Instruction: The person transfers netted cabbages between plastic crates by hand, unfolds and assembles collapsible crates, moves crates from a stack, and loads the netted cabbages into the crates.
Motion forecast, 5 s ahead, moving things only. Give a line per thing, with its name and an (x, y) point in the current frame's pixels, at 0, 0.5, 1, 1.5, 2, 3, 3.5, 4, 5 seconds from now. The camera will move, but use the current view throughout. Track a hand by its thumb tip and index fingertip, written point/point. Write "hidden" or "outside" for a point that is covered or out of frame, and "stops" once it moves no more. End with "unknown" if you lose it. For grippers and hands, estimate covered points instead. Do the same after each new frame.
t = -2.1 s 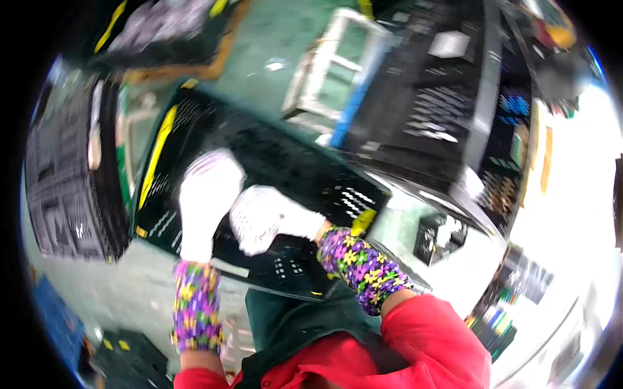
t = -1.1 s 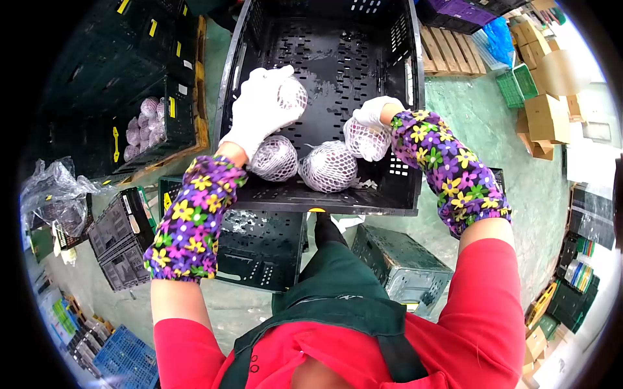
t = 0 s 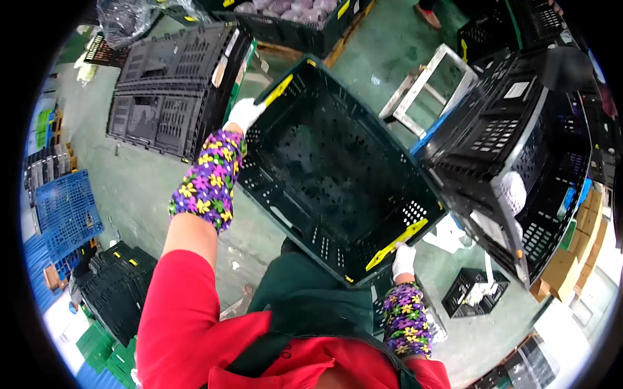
dark green collapsible crate with yellow latches: (336, 175) (343, 191) (341, 200) (317, 194) (334, 185) (326, 160) stops
left hand: (267, 107)/(255, 101) (285, 132)/(279, 127) (336, 227)/(339, 203) (317, 235)/(322, 223) (330, 160)/(328, 149) (221, 178)/(220, 175) (132, 122)/(119, 114) (130, 112)/(124, 100) unknown
right hand: (395, 242)/(398, 237) (404, 261)/(407, 257) (391, 221)/(400, 208) (366, 230)/(369, 216) (399, 259)/(398, 259) (336, 199)/(343, 192) (203, 109)/(230, 96) (162, 118)/(193, 106) unknown

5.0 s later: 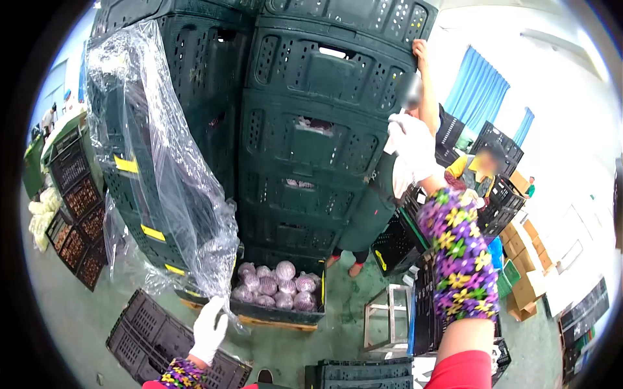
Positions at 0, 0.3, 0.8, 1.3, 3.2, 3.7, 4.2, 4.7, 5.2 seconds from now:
dark green collapsible crate with yellow latches: (350, 18) (336, 5) (351, 3) outside (377, 296) (377, 311) (364, 341) (360, 351) (360, 351)
netted purple cabbage: hidden hidden hidden hidden hidden hidden (364, 352) (368, 360) (383, 346)
left hand: (225, 317)/(220, 302) (277, 185)/(272, 159) (295, 91)/(281, 70) (299, 107)/(282, 79) (321, 260)/(314, 262) (350, 346)/(333, 343) outside (363, 372)/(353, 367) (386, 346)/(368, 343)
right hand: (394, 127)/(393, 124) (405, 31)/(406, 30) outside outside (433, 255)/(438, 247) (399, 326)/(400, 324) (401, 375)/(399, 371) (397, 358)/(404, 352) (393, 348)/(403, 345)

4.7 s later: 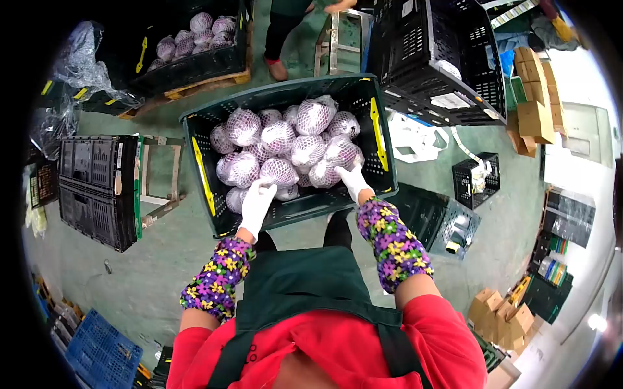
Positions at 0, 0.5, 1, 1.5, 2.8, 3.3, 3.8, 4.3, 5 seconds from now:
long netted purple cabbage pack: (334, 160) (333, 160) (342, 164) (493, 57) (448, 68) stops
netted purple cabbage: (278, 174) (315, 151) (316, 166) (406, 103) (466, 66) stops
netted purple cabbage: hidden hidden hidden hidden hidden (334, 121) (319, 130) (459, 94) (437, 16)
netted purple cabbage: hidden hidden hidden hidden hidden (286, 134) (289, 136) (356, 144) (487, 36)
left hand: (277, 190)/(269, 181) (321, 149)/(299, 144) (306, 166)/(304, 162) (375, 113)/(360, 100) (483, 75)/(478, 63) (306, 157)/(280, 165) (292, 129)/(286, 129) (356, 148)/(336, 119) (483, 28)/(470, 19)
right hand: (332, 170)/(349, 161) (331, 154)/(353, 149) (355, 153)/(345, 148) (508, 63)/(491, 34) (456, 57)/(451, 52) (364, 129)/(356, 111) (315, 122)/(326, 114) (482, 91)/(440, 63) (448, 15)/(438, 14)

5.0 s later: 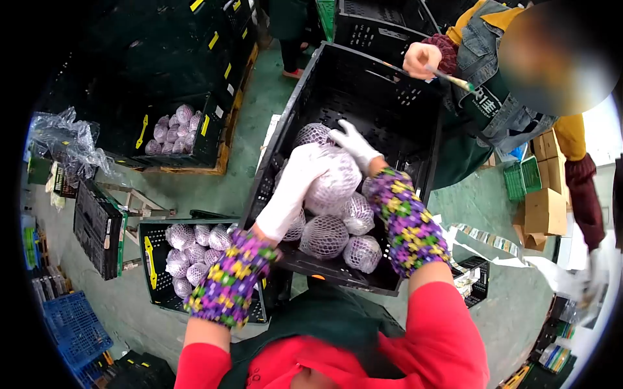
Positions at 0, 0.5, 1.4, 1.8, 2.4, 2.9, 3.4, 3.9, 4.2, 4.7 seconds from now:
netted purple cabbage: (329, 178) (339, 162) hidden hidden hidden (340, 157) stops
netted purple cabbage: hidden hidden (197, 278) (199, 275) (207, 286) (184, 303) (287, 138) (378, 158) stops
netted purple cabbage: hidden hidden (176, 265) (176, 265) (172, 261) (170, 265) (161, 256) (194, 252) (210, 171) (333, 25)
left hand: (323, 164)/(320, 148) (319, 194)/(305, 172) (193, 277)/(191, 279) (198, 275)/(194, 275) (173, 258)/(169, 255) (156, 269)/(170, 256) (148, 267)/(158, 231) (161, 259)/(182, 237) (216, 182)/(185, 142) (147, 231)/(142, 210)
right hand: (330, 132)/(338, 126) (344, 169)/(359, 159) (215, 269)/(218, 261) (197, 264)/(204, 267) (216, 268)/(208, 274) (200, 284)/(187, 283) (325, 120)/(294, 108) (366, 154)/(384, 143) (223, 168)/(225, 117) (335, 22)/(329, 17)

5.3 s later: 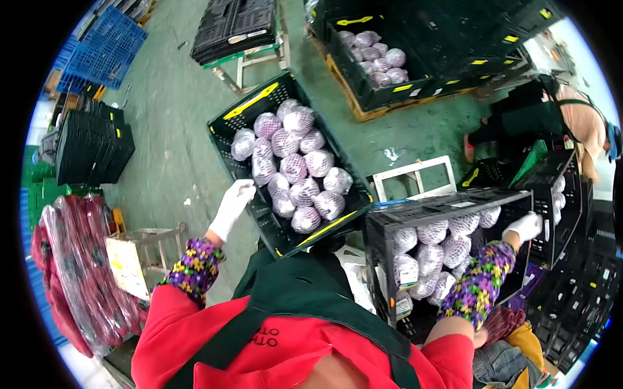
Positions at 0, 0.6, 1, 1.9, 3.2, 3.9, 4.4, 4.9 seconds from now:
netted purple cabbage: (298, 120) (300, 120) (303, 123) (285, 200) (366, 274) (496, 239) (479, 241) (480, 243)
long netted purple cabbage pack: (243, 144) (244, 140) (244, 139) (235, 135) (291, 200) (316, 202) (320, 207) (488, 273)
left hand: (253, 189)/(254, 183) (257, 143)/(247, 136) (256, 146)/(243, 130) (234, 125)/(256, 122) (254, 192)/(289, 182) (272, 197)/(289, 179) (277, 197)/(300, 191) (434, 297)/(478, 240)
right hand: (525, 211)/(526, 211) (291, 122)/(315, 120) (288, 117)/(317, 119) (297, 196)/(285, 183) (403, 318)/(389, 271) (514, 268)/(510, 237) (478, 236)/(494, 242) (488, 301)/(500, 237)

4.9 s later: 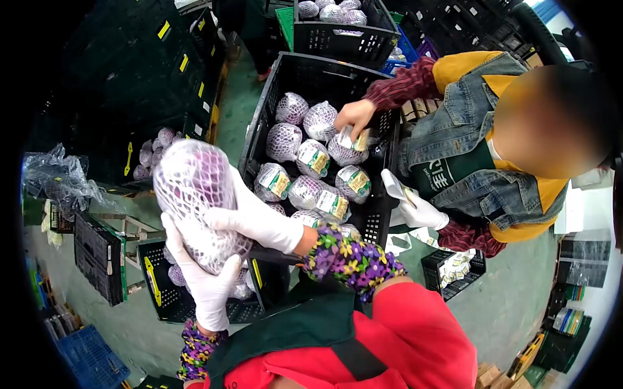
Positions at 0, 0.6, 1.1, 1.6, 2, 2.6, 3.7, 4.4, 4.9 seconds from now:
long netted purple cabbage pack: (200, 204) (329, 69) (353, 109) stops
left hand: (232, 256)/(163, 217) (178, 289)/(164, 275) (190, 280)/(186, 269) (181, 300)/(182, 290) (203, 316)/(201, 311) (223, 296)/(217, 292) (180, 268)/(176, 274) (180, 267)/(173, 278) (160, 283)/(159, 282)
right hand: (206, 222)/(209, 156) (316, 69)/(332, 46) (330, 120)/(344, 113) (239, 307)/(234, 299) (236, 320)/(235, 312) (295, 257)/(292, 249) (310, 250)/(315, 248) (319, 252)/(320, 249) (308, 255)/(313, 257)

